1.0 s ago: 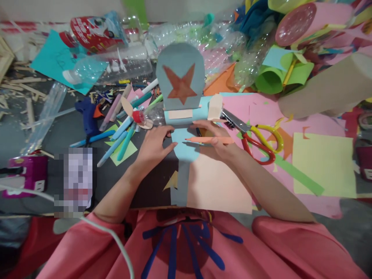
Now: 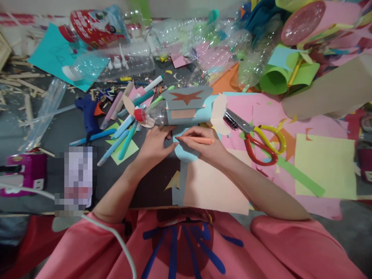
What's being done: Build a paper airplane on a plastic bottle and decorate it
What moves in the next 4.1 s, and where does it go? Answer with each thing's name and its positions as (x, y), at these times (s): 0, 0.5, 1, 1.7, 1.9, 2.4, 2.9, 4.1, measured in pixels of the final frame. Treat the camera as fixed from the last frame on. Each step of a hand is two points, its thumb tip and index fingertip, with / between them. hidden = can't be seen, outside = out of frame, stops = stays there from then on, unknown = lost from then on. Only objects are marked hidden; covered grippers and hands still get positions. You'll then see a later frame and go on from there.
orange marker pen: (196, 139) (195, 140) (202, 138) (214, 135) (216, 134) (226, 130) (222, 130) (219, 141)
plastic bottle airplane with blue paper wings: (185, 114) (185, 112) (185, 111) (184, 112) (184, 111) (185, 109) (184, 105) (184, 109)
left hand: (174, 142)/(176, 130) (175, 143)/(175, 129) (175, 143)/(175, 129) (175, 143)/(175, 129) (175, 143)/(175, 129) (175, 142)/(176, 128) (177, 141)/(176, 120) (177, 145)/(177, 124)
right hand: (181, 139)/(182, 142) (182, 141)/(182, 144) (187, 138)/(190, 142) (199, 136)/(202, 141) (200, 135)/(204, 141) (206, 126)/(212, 134) (205, 124)/(203, 122) (201, 137)/(204, 141)

